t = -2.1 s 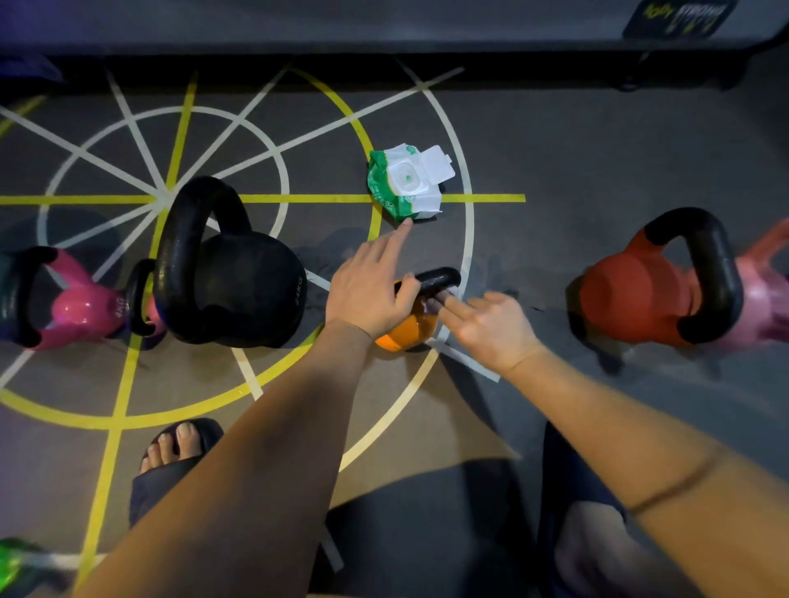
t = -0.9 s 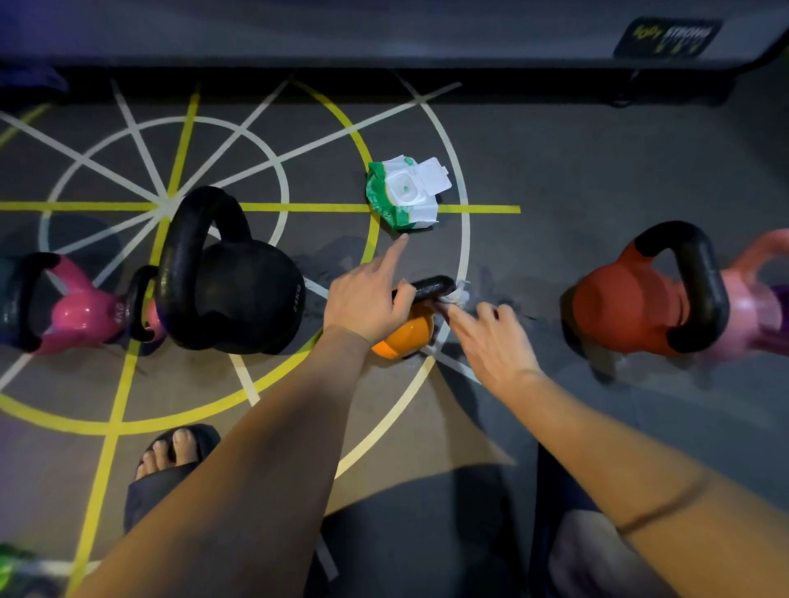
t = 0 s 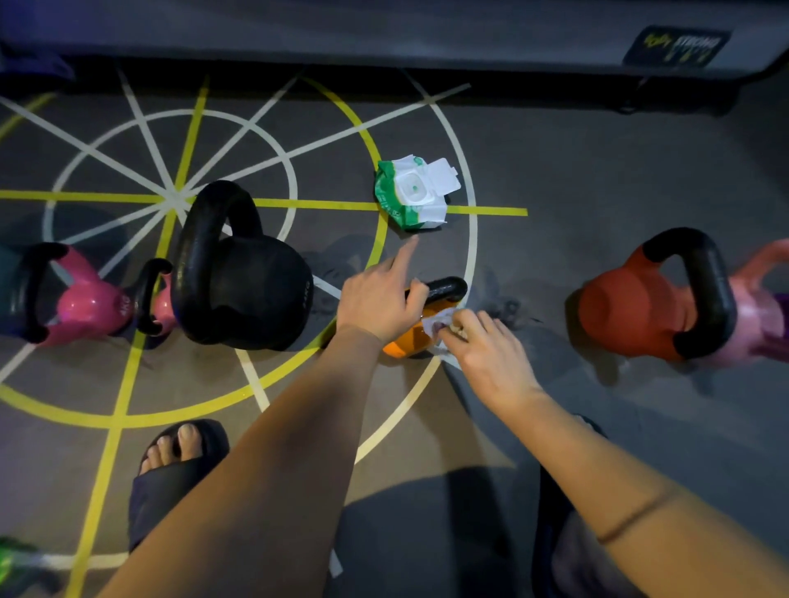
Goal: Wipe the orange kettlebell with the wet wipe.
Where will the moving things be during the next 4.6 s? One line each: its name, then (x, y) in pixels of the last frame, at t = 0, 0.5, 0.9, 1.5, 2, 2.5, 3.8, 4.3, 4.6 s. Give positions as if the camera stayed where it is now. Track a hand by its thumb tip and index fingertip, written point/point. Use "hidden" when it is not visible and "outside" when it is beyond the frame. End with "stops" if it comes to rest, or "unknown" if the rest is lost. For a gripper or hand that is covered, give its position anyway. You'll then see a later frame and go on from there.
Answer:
orange kettlebell with black handle: (412, 324) (413, 321) (411, 323) (412, 320) (413, 320) (412, 320) (410, 322) (398, 324) (395, 320)
white wet wipe: (439, 322) (450, 310) (450, 304) (460, 300) (462, 305) (442, 309) (433, 319) (443, 311) (431, 322)
left hand: (412, 273)/(408, 228) (408, 272)/(407, 233) (409, 273)/(407, 234) (410, 272)/(406, 235) (411, 274)/(408, 236) (409, 272)/(406, 232) (405, 269)/(403, 236) (364, 256)/(365, 245) (350, 278)/(355, 266)
right hand: (471, 358)/(449, 327) (467, 351)/(455, 328) (457, 341)/(434, 310) (483, 338)/(456, 311) (471, 345)/(446, 319) (441, 318)/(426, 309) (433, 312)/(420, 306) (431, 324)/(427, 327) (431, 330)/(421, 333)

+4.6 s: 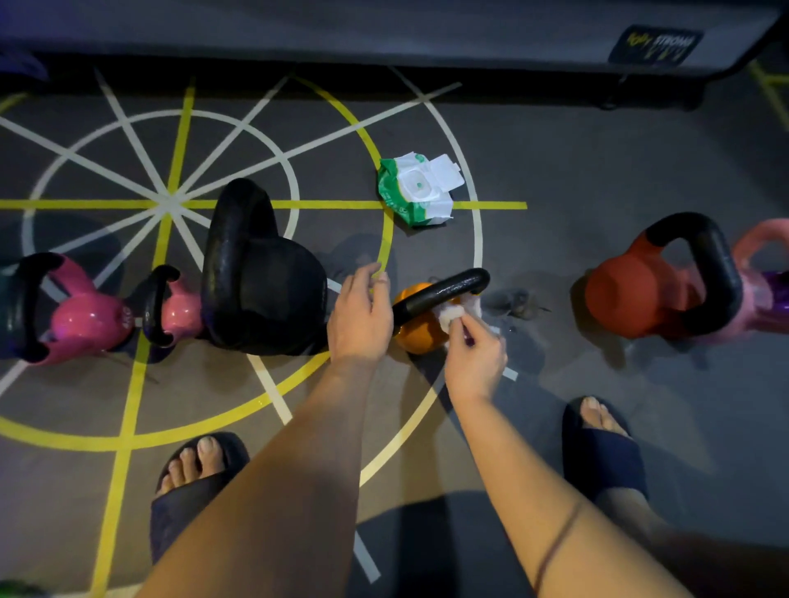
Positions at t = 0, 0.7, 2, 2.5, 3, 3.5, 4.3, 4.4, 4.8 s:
orange kettlebell with black handle: (424, 314) (437, 315) (436, 310) (435, 314) (432, 318) (424, 315) (446, 302) (451, 302) (422, 312)
white wet wipe: (456, 314) (480, 291) (473, 270) (475, 278) (443, 299) (464, 291) (349, 301) (350, 297) (392, 284)
left hand: (378, 274)/(379, 263) (434, 277)/(431, 267) (438, 262)/(435, 263) (428, 263)/(433, 264) (422, 266)/(429, 243) (401, 327)/(389, 311) (337, 296)/(338, 266) (353, 306)/(349, 279) (383, 300)/(378, 260)
right hand: (458, 322)/(447, 327) (474, 302)/(479, 280) (464, 292)/(464, 254) (483, 289)/(461, 262) (445, 299)/(441, 287) (465, 297)/(451, 279) (375, 303)/(372, 310) (378, 298)/(377, 302) (406, 304)/(416, 248)

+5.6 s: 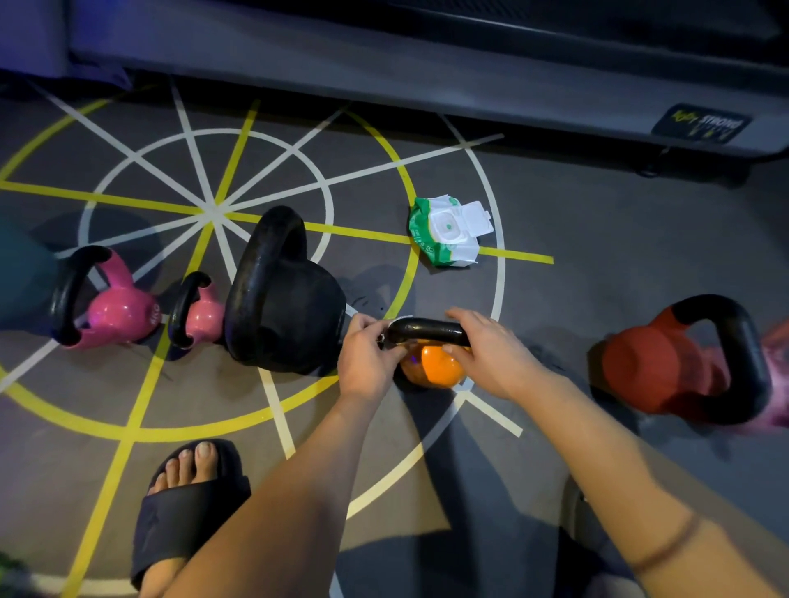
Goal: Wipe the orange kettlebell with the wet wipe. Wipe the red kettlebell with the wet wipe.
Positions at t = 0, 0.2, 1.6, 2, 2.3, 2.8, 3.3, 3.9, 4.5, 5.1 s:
orange kettlebell with black handle: (433, 354) (433, 355) (377, 330) (386, 331) (400, 327) stops
red kettlebell with black handle: (678, 365) (678, 365) (678, 365) (678, 365) (678, 365) (665, 363) (675, 364) (583, 378) (515, 361) (566, 401)
white wet wipe: (386, 339) (395, 322) (340, 245) (351, 263) (380, 237) (645, 292) (628, 328) (558, 317) (517, 288) (617, 344)
left hand: (406, 348)/(395, 327) (399, 347)/(391, 337) (329, 250)/(323, 238) (340, 269)/(333, 266) (375, 244)/(360, 238) (627, 290)/(625, 296) (632, 323)/(620, 331) (560, 312)/(560, 319) (520, 283)/(517, 284) (607, 376)/(601, 344)
right hand: (445, 344)/(445, 308) (435, 347)/(447, 327) (383, 279)/(393, 298) (387, 276)/(396, 300) (418, 273)/(425, 306) (740, 339)/(788, 336) (709, 338)/(720, 350) (550, 368)/(563, 369) (529, 342)/(537, 327) (630, 340)/(617, 347)

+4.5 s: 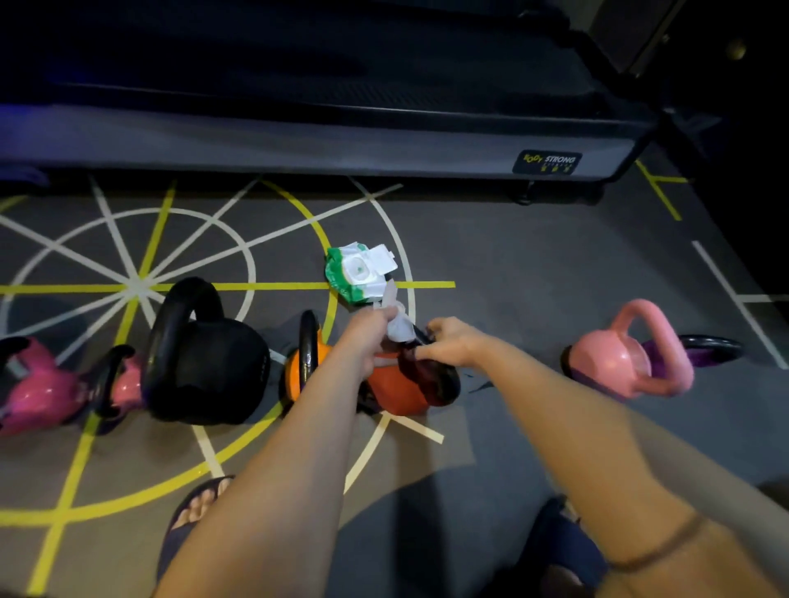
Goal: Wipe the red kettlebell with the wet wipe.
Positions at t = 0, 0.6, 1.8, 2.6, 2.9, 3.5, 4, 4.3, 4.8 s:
red kettlebell with black handle: (409, 376) (429, 399) (427, 384) (439, 383) (433, 381) (432, 381) (428, 382) stops
white wet wipe: (396, 316) (456, 348) (498, 405) (479, 366) (480, 350) (469, 365) (470, 344) (470, 372) (466, 346)
left hand: (396, 312)/(397, 312) (455, 374)/(447, 350) (440, 375)/(430, 343) (455, 352)/(417, 340) (440, 353)/(425, 333) (443, 354)/(430, 340) stops
right hand: (411, 358)/(421, 344) (463, 343)/(459, 350) (505, 414)/(504, 426) (475, 382)/(469, 360) (485, 352)/(473, 345) (478, 365)/(472, 361) (470, 354)/(464, 341) (480, 373)/(469, 374) (457, 361)/(445, 339)

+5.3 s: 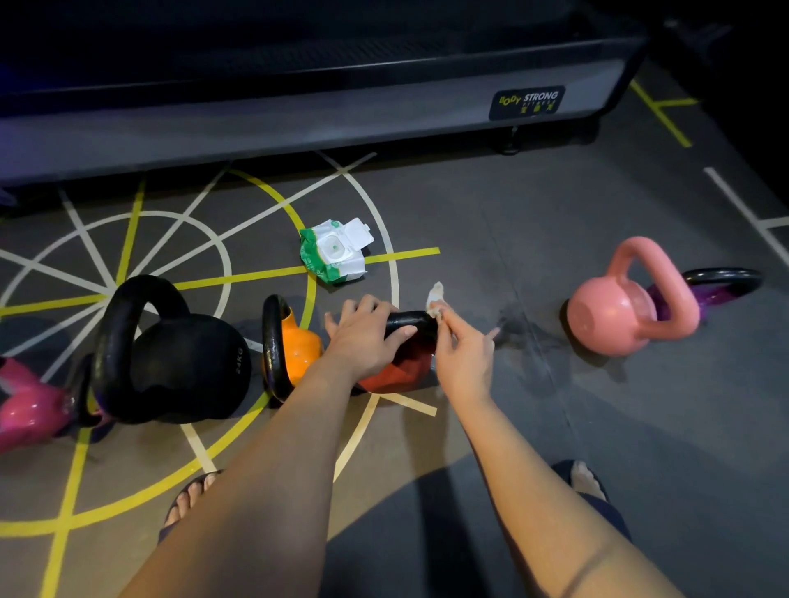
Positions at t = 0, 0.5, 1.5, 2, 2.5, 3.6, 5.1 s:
red kettlebell with black handle: (399, 355) (396, 353) (381, 362) (385, 358) (382, 362) (369, 365) (386, 359)
white wet wipe: (435, 301) (446, 324) (358, 322) (412, 310) (398, 302) (353, 316) (344, 336)
left hand: (412, 320)/(398, 310) (392, 338)/(367, 303) (353, 351)/(346, 331) (362, 352)/(348, 331) (361, 352)/(348, 333) (319, 363)/(326, 341) (340, 357)/(340, 355)
right hand: (446, 322)/(436, 307) (459, 334)/(447, 312) (391, 342)/(363, 322) (435, 337)/(415, 311) (416, 320)/(402, 312) (380, 340)/(359, 327) (394, 340)/(401, 321)

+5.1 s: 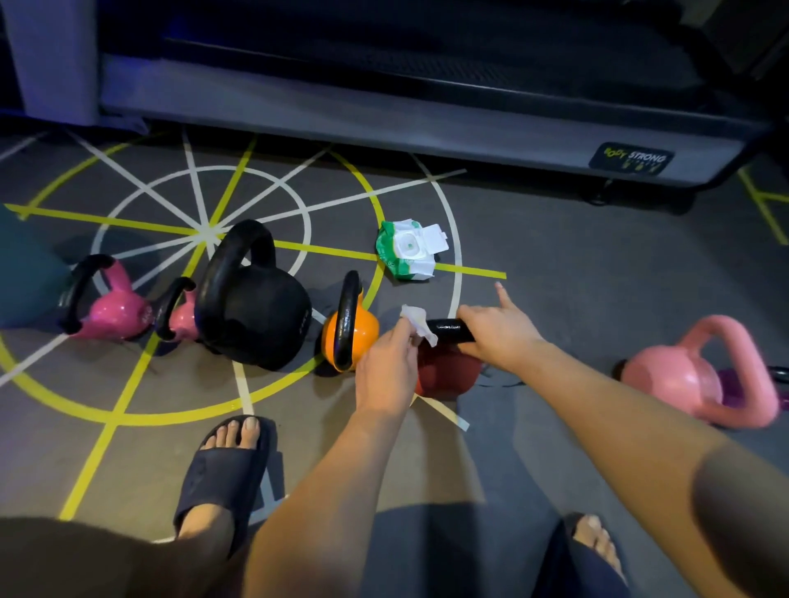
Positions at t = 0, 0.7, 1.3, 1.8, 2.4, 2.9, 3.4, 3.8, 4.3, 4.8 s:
red kettlebell with black handle: (446, 359) (459, 346) (477, 353) (482, 358) (472, 357) (477, 356) (466, 355) (476, 354) (468, 355) (466, 354)
white wet wipe: (418, 324) (424, 310) (446, 336) (458, 311) (444, 335) (462, 318) (419, 344) (455, 321) (427, 331) (430, 342)
left hand: (410, 342)/(410, 341) (411, 333)/(421, 308) (436, 344)/(440, 321) (449, 348)/(466, 321) (422, 353)/(422, 327) (469, 332)/(456, 316) (414, 357)/(410, 339) (455, 334)/(442, 304) (430, 348)/(436, 324) (427, 368)/(426, 340)
right hand: (459, 343)/(470, 328) (470, 328)/(478, 315) (488, 341)/(487, 329) (497, 332)/(488, 330) (492, 331)/(490, 335) (492, 332)/(490, 332) (492, 332)/(489, 334) (492, 329)/(490, 332) (493, 335)/(489, 336) (496, 334)/(487, 333)

